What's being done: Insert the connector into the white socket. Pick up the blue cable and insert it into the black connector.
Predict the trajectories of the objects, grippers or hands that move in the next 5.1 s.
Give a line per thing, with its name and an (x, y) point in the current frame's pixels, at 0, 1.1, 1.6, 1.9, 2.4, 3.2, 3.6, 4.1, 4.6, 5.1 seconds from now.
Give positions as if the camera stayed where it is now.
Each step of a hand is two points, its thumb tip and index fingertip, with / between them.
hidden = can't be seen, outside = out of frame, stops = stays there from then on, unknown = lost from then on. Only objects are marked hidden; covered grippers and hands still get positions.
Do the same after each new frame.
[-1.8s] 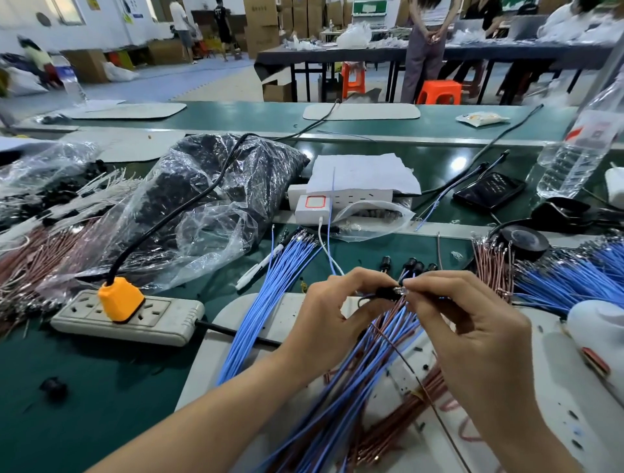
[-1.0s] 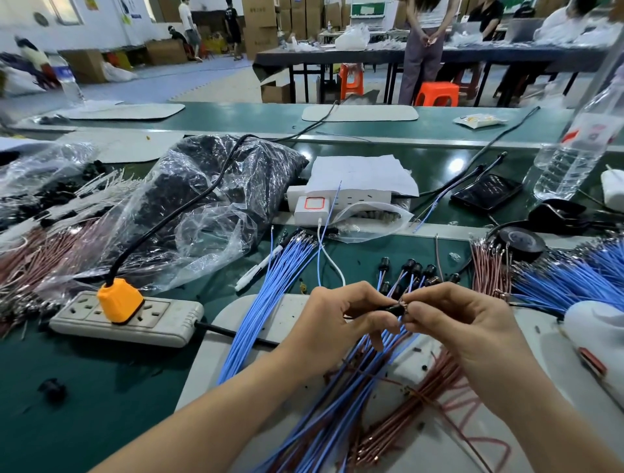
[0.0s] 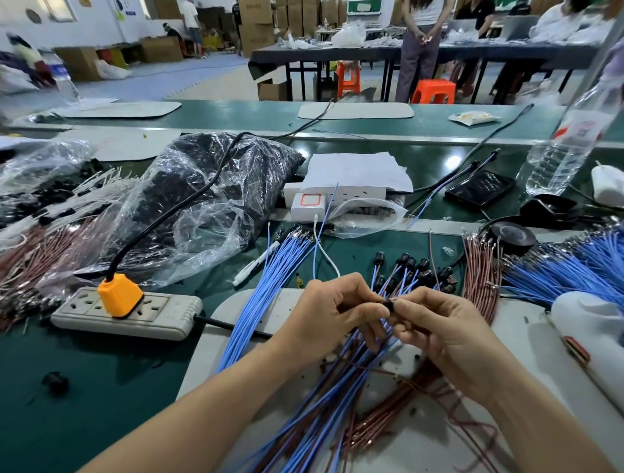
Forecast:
black connector with blue and brown leads: (387, 306) (433, 283) (526, 273) (492, 279) (430, 280) hidden hidden hidden hidden hidden
blue cable: hidden hidden hidden hidden hidden (385, 317) (437, 288) (469, 275) (456, 293) (462, 296)
left hand: (390, 305)/(381, 306) (332, 354)/(343, 367) (315, 233)/(317, 241) (378, 239)/(379, 248) (294, 271)/(288, 262) (365, 326)/(366, 318) (353, 346)/(348, 301) (214, 222)/(222, 219) (218, 240)/(232, 237) (228, 242)/(236, 241)
right hand: (396, 309)/(396, 314) (441, 279)/(430, 280) (546, 272)/(548, 264) (503, 272)/(490, 266) (420, 286)/(428, 252) (360, 310)/(344, 314) (468, 263)/(435, 282) (532, 262)/(496, 260) (482, 265)/(461, 267) (481, 270)/(464, 269)

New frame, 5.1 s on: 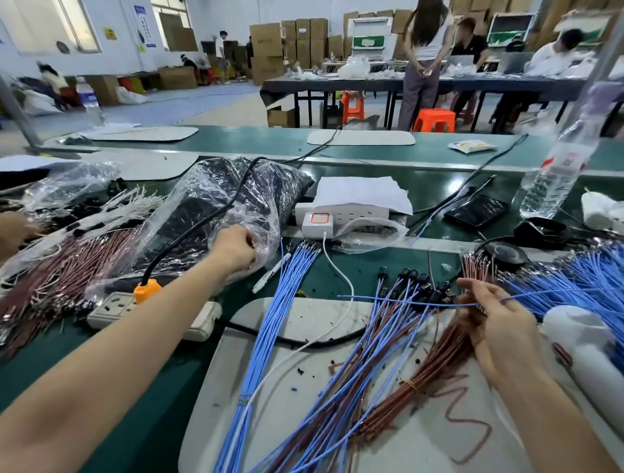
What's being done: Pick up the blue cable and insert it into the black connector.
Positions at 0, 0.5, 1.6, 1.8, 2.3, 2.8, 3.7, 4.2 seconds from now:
blue cable: (458, 305) (505, 297) (490, 298) (478, 304) (475, 314) (468, 320) (385, 281) (305, 274)
black connector: hidden (373, 291) (373, 294) (373, 297) (376, 301) (392, 313) (434, 291) (392, 310)
left hand: (245, 255)/(253, 253) (372, 300)/(388, 287) (368, 300)/(381, 286) (370, 303)/(383, 288) (376, 305)/(390, 291) (389, 316)/(379, 310) (372, 289)/(380, 265) (378, 312)/(381, 302)
right hand: (475, 281)/(459, 281) (489, 274)/(470, 275) (480, 280)/(442, 280) (463, 287)/(433, 284) (444, 288)/(416, 292) (393, 302)/(382, 288) (418, 286)/(435, 283) (383, 312)/(393, 301)

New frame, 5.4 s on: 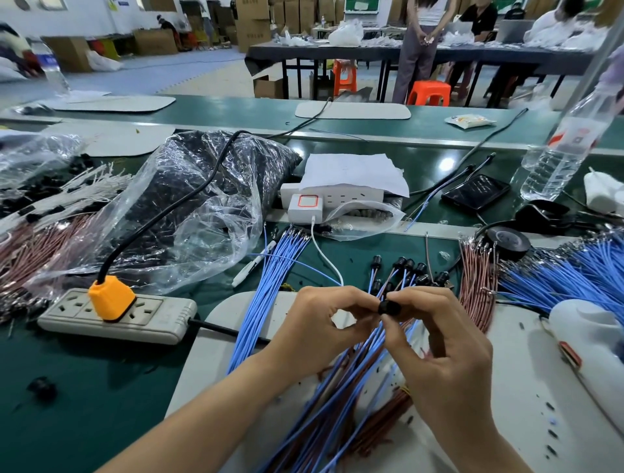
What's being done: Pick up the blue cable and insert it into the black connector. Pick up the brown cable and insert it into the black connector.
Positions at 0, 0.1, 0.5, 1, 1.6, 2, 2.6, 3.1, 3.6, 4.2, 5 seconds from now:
blue cable: (307, 266) (306, 265) (310, 265) (318, 258) (320, 259) (323, 261) (324, 268) (324, 269) (323, 264) (325, 260) (321, 257)
black connector: (389, 307) (388, 308) (395, 304) (374, 294) (377, 298) (399, 350) (407, 365) (410, 375) (400, 349) (390, 327) (388, 311)
brown cable: hidden hidden hidden hidden hidden (487, 292) (572, 276) (430, 321) (487, 268) (524, 266) (460, 272)
left hand: (371, 314)/(380, 298) (371, 316)/(380, 299) (376, 313)/(384, 296) (374, 302)/(375, 287) (377, 308)/(380, 292) (400, 351)/(411, 341) (407, 364)/(412, 355) (408, 372)/(413, 361) (397, 348)/(406, 341) (382, 327)/(395, 318) (377, 312)/(390, 300)
right hand: (385, 314)/(393, 298) (384, 314)/(391, 299) (383, 311)/(404, 304) (444, 310)/(466, 329) (420, 315)/(431, 327) (486, 268)/(484, 282) (541, 270)/(543, 274) (425, 293)/(420, 309) (476, 267)/(460, 285) (500, 270)/(475, 286) (403, 297)/(379, 288)

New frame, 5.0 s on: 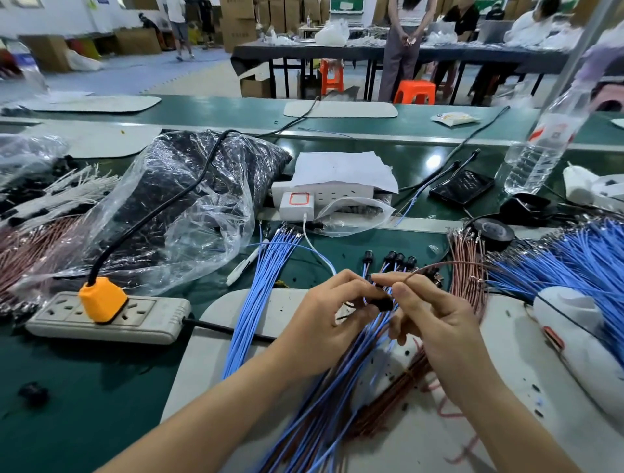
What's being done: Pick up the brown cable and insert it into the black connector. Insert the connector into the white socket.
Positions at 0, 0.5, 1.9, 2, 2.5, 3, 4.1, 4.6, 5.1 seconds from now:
blue cable: (314, 253) (311, 251) (286, 243) (299, 245) (304, 252) (303, 253) (306, 256) (290, 242) (281, 241)
black connector: (381, 302) (374, 291) (337, 260) (355, 272) (376, 294) (377, 293) (381, 300) (331, 262) (326, 260)
brown cable: (449, 262) (471, 323) (379, 341) (379, 353) (385, 374) (386, 376) (393, 369) (393, 359) (377, 349)
left hand: (370, 304)/(382, 292) (370, 299)/(376, 286) (340, 263)/(341, 245) (357, 275)/(363, 258) (374, 294)/(375, 274) (374, 295)/(373, 279) (376, 300)/(374, 283) (335, 267)/(337, 262) (333, 265)/(331, 256)
right hand: (395, 288)/(372, 280) (378, 305)/(375, 295) (358, 323)/(371, 330) (362, 318)/(367, 311) (368, 308)/(371, 293) (370, 303)/(372, 293) (377, 307)/(366, 300) (386, 268)/(376, 257) (317, 224)/(320, 220)

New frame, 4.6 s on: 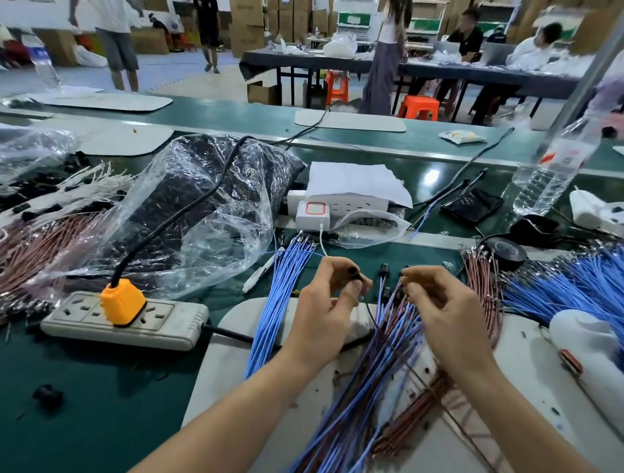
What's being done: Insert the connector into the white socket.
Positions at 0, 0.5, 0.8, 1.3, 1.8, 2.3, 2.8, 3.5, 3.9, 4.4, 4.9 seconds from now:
blue cable: (312, 253) (303, 251) (306, 249) (332, 261) (342, 264) (340, 264) (344, 265) (342, 265) (340, 257) (335, 263) (335, 262)
black connector: (353, 274) (348, 272) (351, 272) (387, 302) (390, 308) (398, 310) (396, 317) (397, 326) (384, 301) (396, 314) (391, 312)
brown cable: (414, 375) (399, 365) (400, 364) (422, 391) (417, 401) (387, 407) (385, 412) (372, 413) (398, 393) (413, 393) (408, 389)
small white socket: hidden hidden hidden (407, 285) (404, 302) (406, 304) (404, 313) (404, 321) (438, 284) (430, 289) (422, 295)
left hand: (356, 280)/(359, 274) (354, 277)/(354, 269) (357, 278)/(357, 270) (381, 313)/(391, 298) (387, 317)/(402, 301) (393, 313)/(401, 299) (399, 324)/(402, 312) (396, 335)/(400, 325) (392, 306)/(392, 299) (402, 315)/(402, 297) (401, 320)/(397, 306)
right hand: (406, 283)/(398, 272) (331, 234)/(334, 231) (343, 235)/(341, 231) (413, 287)/(413, 281) (407, 304)/(408, 293) (407, 306)/(409, 299) (404, 314)/(406, 313) (410, 323)/(409, 327) (456, 290)/(443, 283) (377, 324)/(389, 318) (421, 297)/(426, 295)

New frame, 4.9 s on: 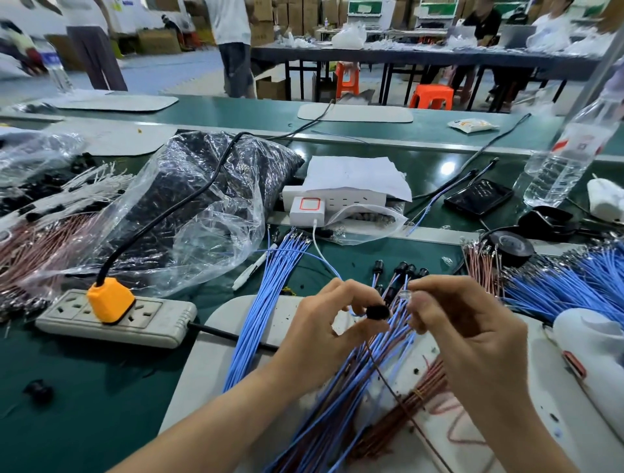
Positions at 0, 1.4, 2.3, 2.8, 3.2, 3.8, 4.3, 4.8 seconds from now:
blue cable: (320, 260) (306, 271) (316, 267) (307, 274) (302, 276) (302, 277) (300, 277) (310, 278)
black connector: (377, 312) (384, 321) (372, 305) (377, 316) (385, 326) (385, 334) (382, 318) (373, 304)
brown cable: (393, 393) (350, 405) (385, 391) (378, 406) (356, 415) (351, 415) (356, 418) (400, 396)
small white socket: (406, 295) (390, 316) (398, 303) (390, 312) (395, 323) (393, 318) (391, 314) (401, 301)
left hand: (388, 320)/(383, 305) (386, 320)/(387, 318) (374, 309)/(383, 298) (383, 319)/(387, 306) (386, 332)/(388, 321) (389, 340)/(387, 330) (390, 320)/(385, 317) (374, 308)/(377, 294)
right hand: (405, 297)/(409, 295) (395, 326)/(391, 321) (408, 308)/(400, 301) (388, 318)/(390, 317) (398, 325)/(393, 329) (394, 334)/(394, 337) (393, 313)/(395, 317) (411, 304)/(401, 302)

